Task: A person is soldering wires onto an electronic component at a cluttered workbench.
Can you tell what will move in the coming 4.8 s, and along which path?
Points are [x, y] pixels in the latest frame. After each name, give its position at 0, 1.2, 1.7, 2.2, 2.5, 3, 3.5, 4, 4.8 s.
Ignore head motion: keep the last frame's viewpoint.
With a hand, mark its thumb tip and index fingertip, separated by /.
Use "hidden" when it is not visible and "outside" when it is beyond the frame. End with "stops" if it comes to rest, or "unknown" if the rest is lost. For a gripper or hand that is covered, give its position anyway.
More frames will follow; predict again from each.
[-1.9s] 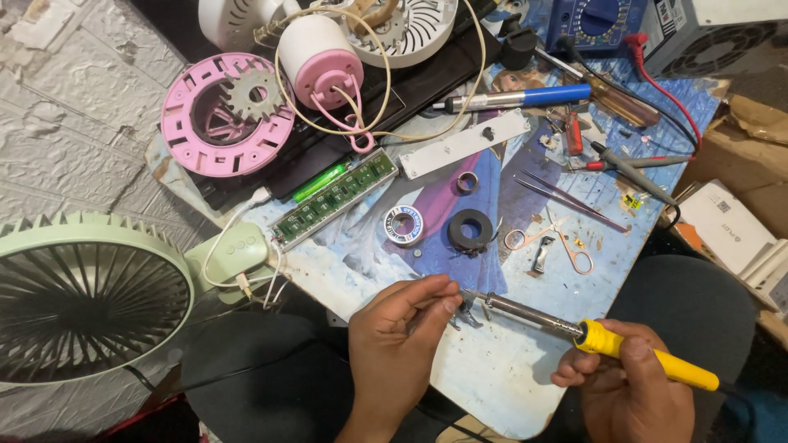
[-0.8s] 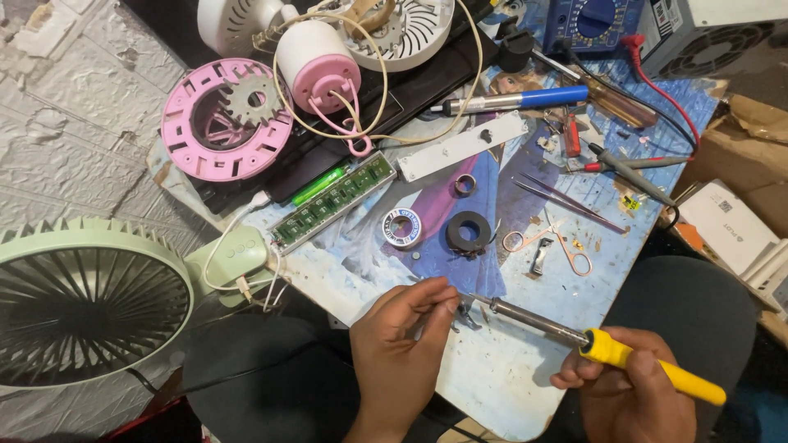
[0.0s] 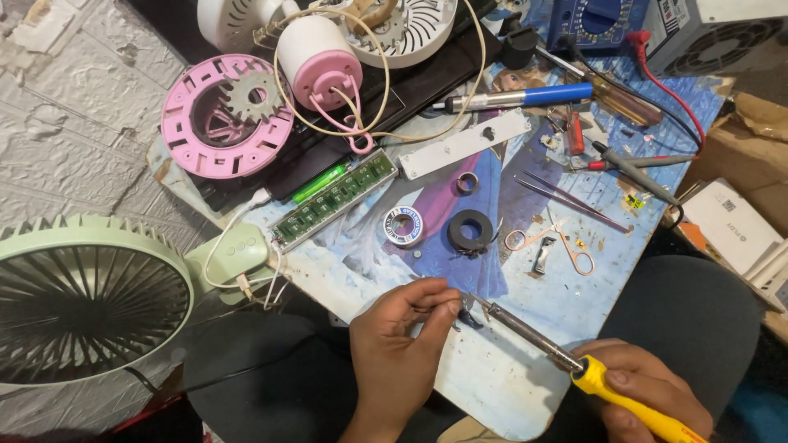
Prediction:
yellow-handled soldering iron: [584, 370] [581, 371] [580, 373] [597, 356] [594, 349] stops
right hand: [609, 392]/[603, 369] [606, 394]/[598, 371] [604, 397]/[598, 372] [632, 382]/[617, 344] [634, 367]/[616, 347] [639, 364]/[620, 347] stops

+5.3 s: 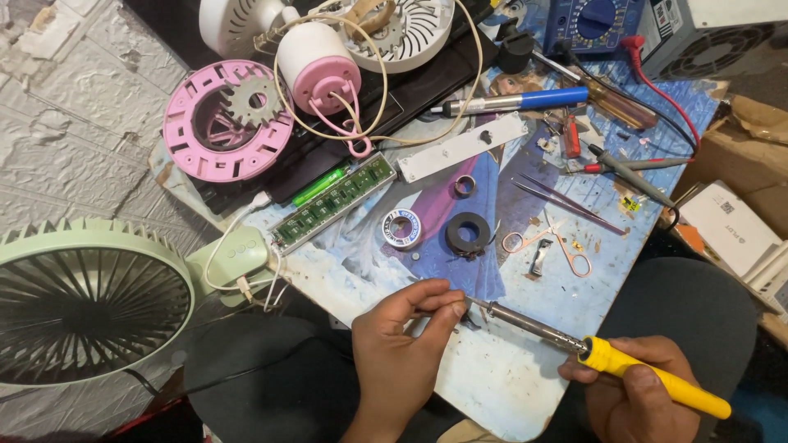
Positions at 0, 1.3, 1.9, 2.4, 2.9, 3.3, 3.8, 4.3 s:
yellow-handled soldering iron: [592, 352] [599, 358] [599, 362] [595, 358] [607, 338] [616, 338] [614, 333] [622, 339]
left hand: [458, 305]/[450, 285] [455, 306]/[453, 287] [456, 313]/[460, 273] [453, 333]/[446, 296] outside [339, 413]/[360, 398] [393, 321]/[396, 314] [428, 252]/[429, 250]
right hand: [639, 369]/[616, 348] [641, 380]/[627, 353] [636, 381]/[623, 352] [631, 383]/[623, 356] [642, 370]/[637, 338] [649, 373]/[650, 335] [651, 368]/[650, 335] [672, 377]/[652, 344]

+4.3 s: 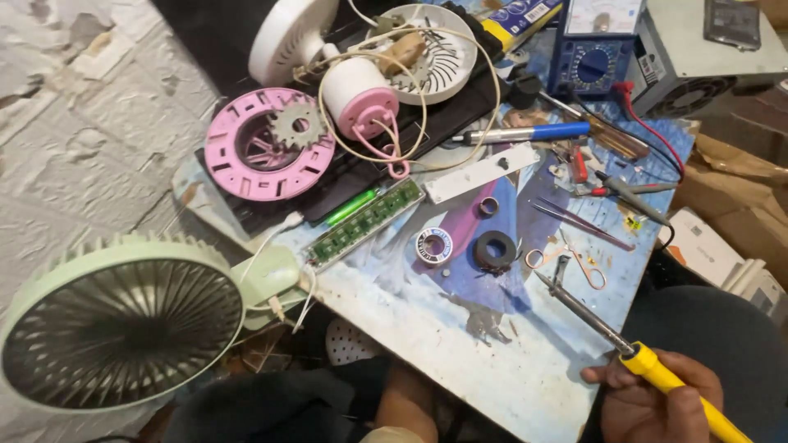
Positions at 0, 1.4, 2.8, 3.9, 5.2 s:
yellow-handled soldering iron: [634, 356] [626, 342] [651, 323] [620, 368] [580, 330]
solder wire with coiled end: hidden hidden hidden outside [434, 333]
left hand: [430, 279]/[430, 277] [423, 332]/[420, 330] [409, 315]/[407, 319] [388, 416]/[388, 382] [516, 391]/[512, 368]
right hand: [686, 390]/[662, 360] [683, 376]/[656, 343] [685, 363]/[656, 324] [621, 438]/[630, 406] [528, 389]/[555, 371]

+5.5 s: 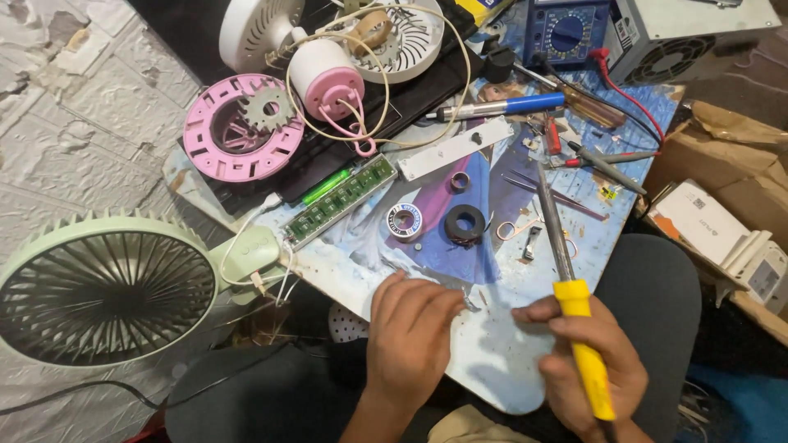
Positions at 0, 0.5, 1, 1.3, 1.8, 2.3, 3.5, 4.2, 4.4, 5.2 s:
yellow-handled soldering iron: [570, 290] [582, 338] [582, 310] [519, 274] [496, 272] [592, 294] [570, 363] [567, 359] stops
solder wire with coiled end: [396, 268] [385, 259] [384, 256] [385, 257] [385, 258] [385, 261] [385, 269] stops
left hand: [455, 302]/[462, 302] [451, 286]/[454, 280] [452, 284]/[454, 277] [453, 284]/[453, 276] [455, 289]/[454, 279] [446, 283]/[454, 281] stops
right hand: [551, 355]/[554, 320] [621, 371]/[608, 340] [601, 360]/[592, 331] [501, 350]/[509, 318] [474, 331]/[481, 308] [585, 370]/[580, 330] [612, 394]/[593, 370] [610, 383]/[587, 363] stops

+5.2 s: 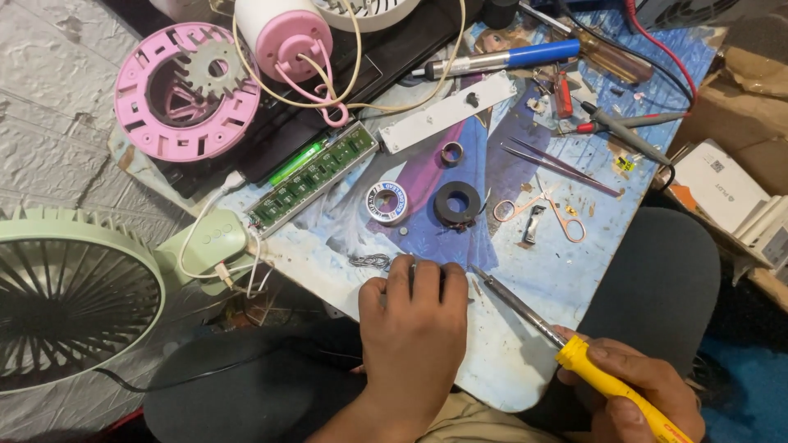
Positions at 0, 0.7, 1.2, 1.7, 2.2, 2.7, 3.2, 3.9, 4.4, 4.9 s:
yellow-handled soldering iron: [570, 351] [569, 354] [563, 358] [559, 361] stops
right hand: [621, 384]/[592, 355] [607, 392]/[592, 358] [591, 386]/[580, 361] [576, 400]/[568, 360] [575, 392]/[566, 357] [578, 390]/[569, 360] [583, 383]/[571, 361] [586, 388]/[572, 360] [581, 388]/[569, 358] [585, 386]/[566, 361]

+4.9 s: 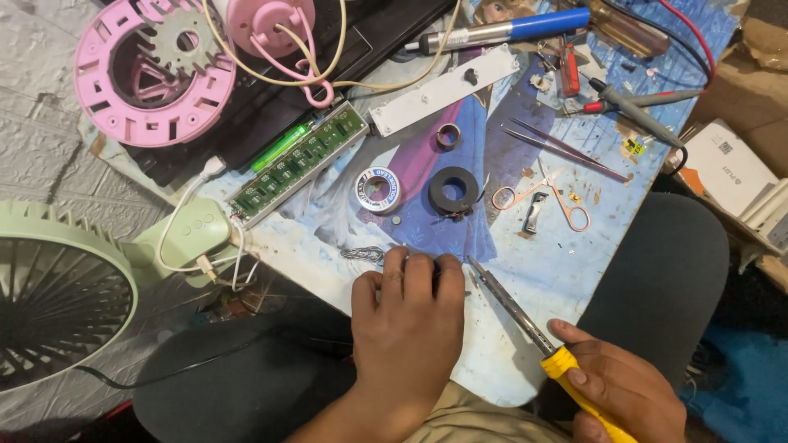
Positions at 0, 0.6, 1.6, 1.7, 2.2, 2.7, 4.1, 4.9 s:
yellow-handled soldering iron: [557, 361] [559, 362] [573, 352] [574, 352] [573, 349] [580, 346] [590, 332] [546, 214]
solder wire with coiled end: [362, 255] [362, 255] [347, 246] [339, 246] [348, 241] [351, 242] [430, 291] [348, 243]
left hand: [435, 269]/[443, 261] [432, 271]/[442, 261] [439, 249]/[433, 238] [438, 245]/[429, 218] [446, 275]/[436, 251] [436, 250]/[428, 268] [413, 253]/[414, 268] [430, 260]/[431, 274]
right hand: [585, 385]/[566, 360] [583, 390]/[572, 362] [602, 405]/[597, 359] [602, 407]/[599, 358] [595, 404]/[597, 356] [624, 386]/[609, 350] [641, 385]/[617, 348] [485, 281]/[523, 260]

